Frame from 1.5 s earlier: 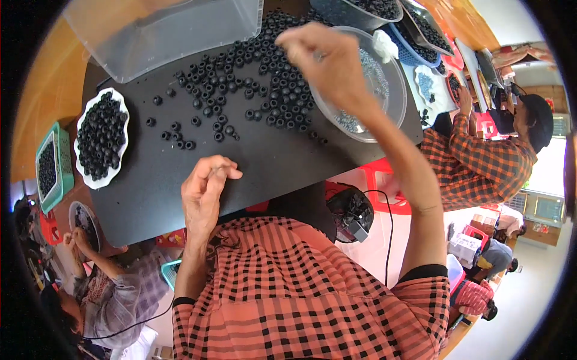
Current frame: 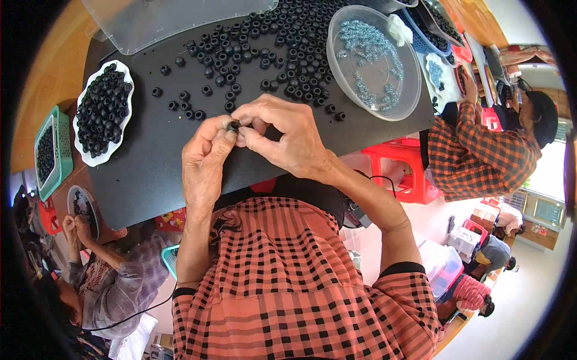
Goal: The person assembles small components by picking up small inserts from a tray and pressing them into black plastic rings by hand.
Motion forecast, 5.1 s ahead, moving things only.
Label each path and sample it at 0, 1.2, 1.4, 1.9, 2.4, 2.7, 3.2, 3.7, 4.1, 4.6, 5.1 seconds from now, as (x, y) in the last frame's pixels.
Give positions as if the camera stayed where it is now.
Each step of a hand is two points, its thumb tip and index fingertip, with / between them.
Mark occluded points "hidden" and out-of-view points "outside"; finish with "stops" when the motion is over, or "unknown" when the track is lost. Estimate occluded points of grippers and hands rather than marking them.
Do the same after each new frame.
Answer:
black plastic ring: (234, 127) (237, 136) (235, 135) (242, 136) (239, 138) (229, 139) (232, 134) (237, 130) stops
small blue spring: hidden hidden (347, 58) (242, 134) (239, 136) hidden hidden hidden hidden hidden hidden
small black insert: hidden hidden hidden hidden hidden (251, 106) (242, 118) (241, 126) (238, 128) hidden hidden
left hand: (231, 131)/(236, 120) (232, 139)/(240, 131) (233, 140)/(241, 131) (239, 139)/(250, 129) (240, 142)/(245, 131) (226, 143)/(232, 136) (228, 138)/(237, 130) (235, 135)/(244, 125) (237, 135)/(242, 127) (237, 133)/(245, 120) (233, 133)/(244, 122)
right hand: (246, 134)/(238, 118) (380, 72)/(379, 62) (357, 75)/(353, 64) (253, 135)/(248, 129) (250, 138)/(247, 132) (264, 107)/(259, 99) (250, 117)/(240, 112) (249, 125)/(239, 121) (248, 127)/(239, 121) (248, 137)/(238, 116) (244, 136)/(235, 119)

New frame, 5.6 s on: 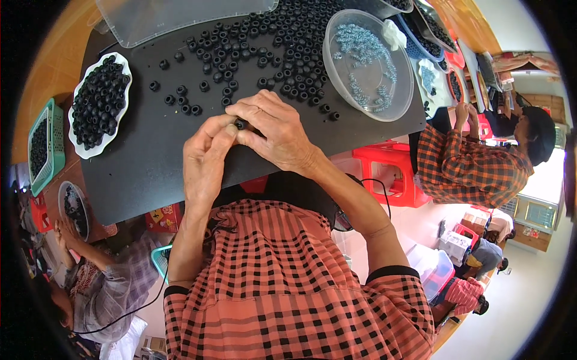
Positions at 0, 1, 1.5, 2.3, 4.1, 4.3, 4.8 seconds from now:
left hand: (227, 127)/(237, 121) (212, 134)/(220, 130) (217, 135)/(225, 130) (227, 138)/(236, 134) (236, 75)/(231, 68) (254, 62)/(249, 56) (365, 239)/(389, 226)
right hand: (236, 132)/(232, 110) outside outside (241, 81)/(232, 66) (249, 135)/(241, 129) (249, 133)/(242, 127) (230, 149)/(229, 142)

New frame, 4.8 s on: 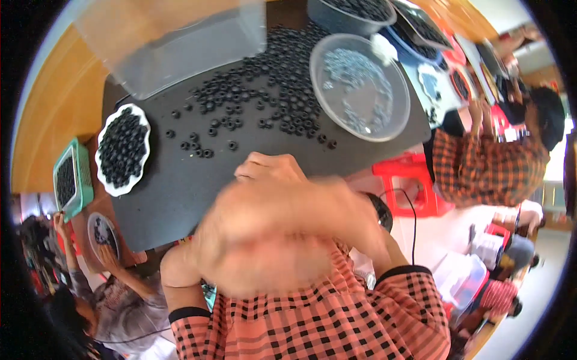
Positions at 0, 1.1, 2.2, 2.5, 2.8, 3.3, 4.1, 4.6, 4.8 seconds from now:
cluster of loose black rings: (196, 147) (196, 147) (196, 147) (196, 147) (196, 147) (193, 146) (179, 123) hidden hidden
left hand: (311, 261)/(348, 250) (471, 345)/(487, 334) outside/(469, 355) outside (354, 358)/(390, 350) (198, 226)/(217, 222) (193, 192)/(203, 193) (199, 190)/(208, 191) (199, 189)/(208, 188)
right hand: (242, 185)/(241, 180) (239, 184)/(240, 180) (237, 180)/(238, 177) (238, 179)/(239, 177) (244, 179)/(242, 176) (209, 179)/(193, 172) (181, 140)/(170, 131) (210, 97)/(204, 91) (226, 82)/(222, 78)

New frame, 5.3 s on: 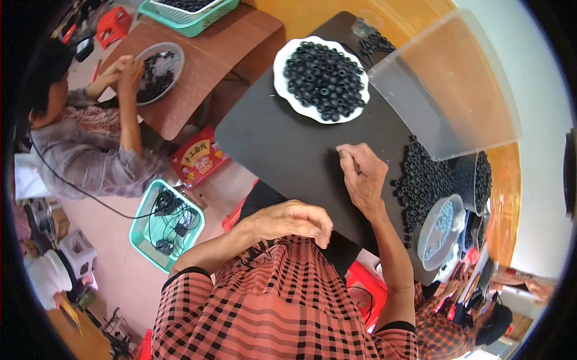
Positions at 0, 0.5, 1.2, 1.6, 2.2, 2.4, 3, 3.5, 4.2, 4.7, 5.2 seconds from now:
left hand: (318, 232)/(326, 235) (216, 168)/(223, 166) (162, 116)/(174, 111) (156, 110)/(170, 101) stops
right hand: (344, 155)/(344, 148) (332, 153)/(330, 147) stops

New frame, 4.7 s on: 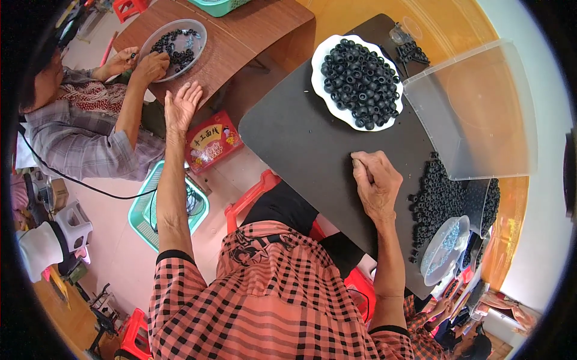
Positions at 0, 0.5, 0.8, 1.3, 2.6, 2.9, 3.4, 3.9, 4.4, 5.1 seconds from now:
handful of black rings: hidden hidden hidden hidden hidden (222, 115) (223, 119) (227, 119) (228, 123) (235, 123)
right hand: (356, 163)/(357, 155) (357, 162)/(357, 155) (357, 163)/(358, 156) (243, 213)/(234, 201) (238, 97)/(218, 95) (243, 95)/(227, 94) (245, 98)/(230, 98) (251, 98)/(237, 96) (247, 100)/(233, 101) (246, 100)/(229, 101)

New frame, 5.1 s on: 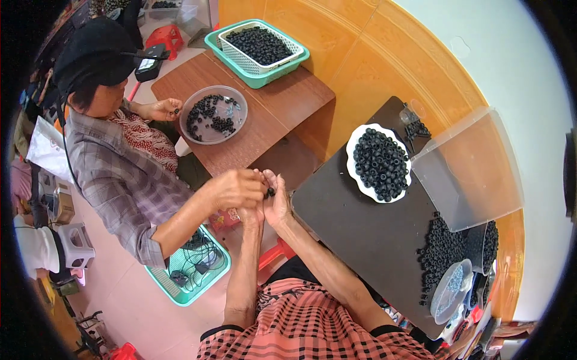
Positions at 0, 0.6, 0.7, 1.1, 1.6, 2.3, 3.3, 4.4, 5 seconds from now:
handful of black rings: (270, 192) (253, 194) (251, 193) (277, 195) hidden hidden hidden (413, 221) (413, 221)
left hand: (234, 184)/(250, 172) (216, 186)/(238, 176) (214, 187)/(236, 176) (252, 184)/(268, 171) (388, 207)/(398, 204) (425, 234)/(431, 232) (395, 238)/(395, 238) (387, 258)/(391, 254) (388, 252)/(390, 248)
right hand: (281, 173)/(265, 172) (273, 174)/(256, 171) (272, 173)/(254, 171) (301, 173)/(282, 165) (386, 203)/(387, 200) (414, 225)/(411, 217) (418, 200)/(418, 204) (425, 225)/(427, 215) (431, 225)/(431, 217)

